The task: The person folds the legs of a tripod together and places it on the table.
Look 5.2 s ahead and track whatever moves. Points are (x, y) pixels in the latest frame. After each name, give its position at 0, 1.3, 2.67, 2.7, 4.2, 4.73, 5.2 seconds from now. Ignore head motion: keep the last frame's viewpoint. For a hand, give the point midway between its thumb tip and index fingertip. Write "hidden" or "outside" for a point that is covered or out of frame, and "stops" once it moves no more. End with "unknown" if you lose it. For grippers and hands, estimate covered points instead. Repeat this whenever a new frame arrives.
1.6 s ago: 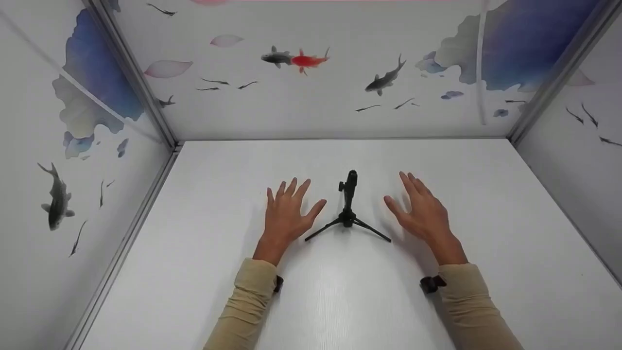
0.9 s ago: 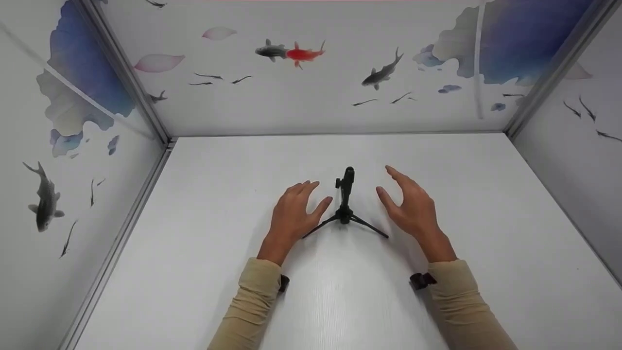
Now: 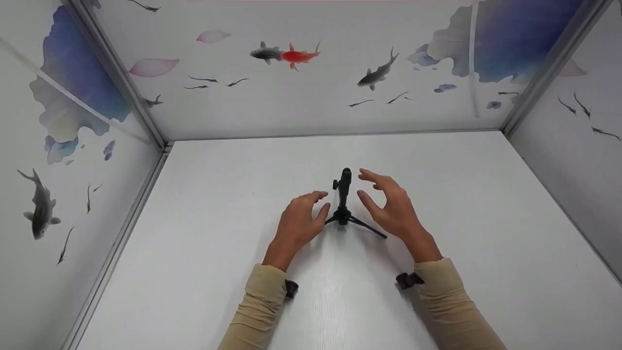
left hand: (333, 201) (342, 216) (344, 215) (344, 215) (345, 209) stops
right hand: (364, 184) (348, 192) stops

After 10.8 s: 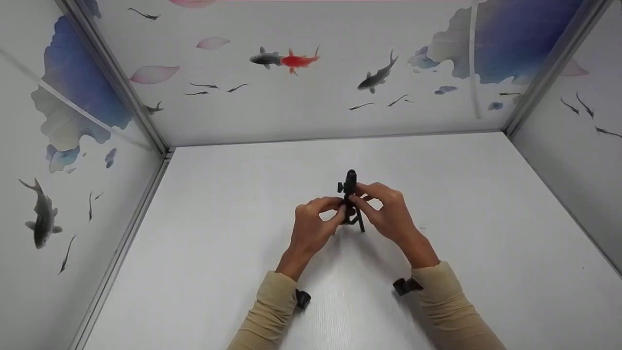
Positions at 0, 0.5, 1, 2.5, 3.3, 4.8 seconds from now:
right hand: (355, 194) (355, 195) (356, 195) (360, 220) (354, 223) (361, 225)

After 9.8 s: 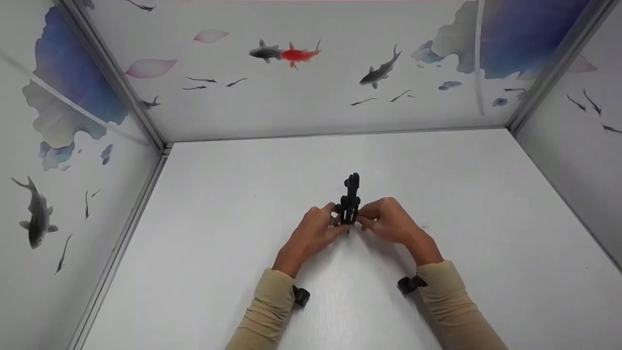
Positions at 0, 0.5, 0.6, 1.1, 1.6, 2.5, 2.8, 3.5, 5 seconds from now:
black mini tripod: (350, 202) (350, 203) (350, 203) (351, 203) (351, 204) (348, 204) (347, 202) (343, 200) (337, 205)
left hand: (351, 221) (350, 220) (350, 220) (349, 212) (357, 185) (353, 184) (346, 184) (332, 184) (313, 178)

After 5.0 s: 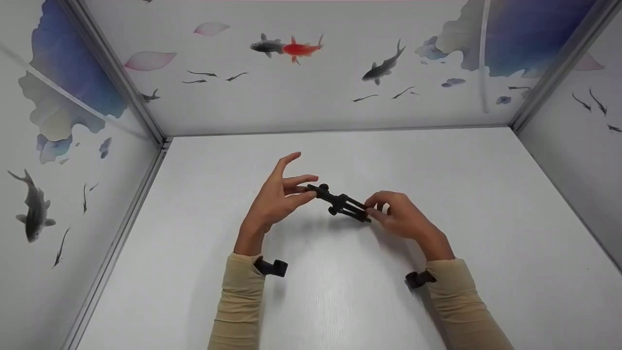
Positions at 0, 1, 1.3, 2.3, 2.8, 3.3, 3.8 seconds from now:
left hand: (314, 175) (310, 184) (310, 189) (311, 203) (312, 208) (311, 213) (311, 214)

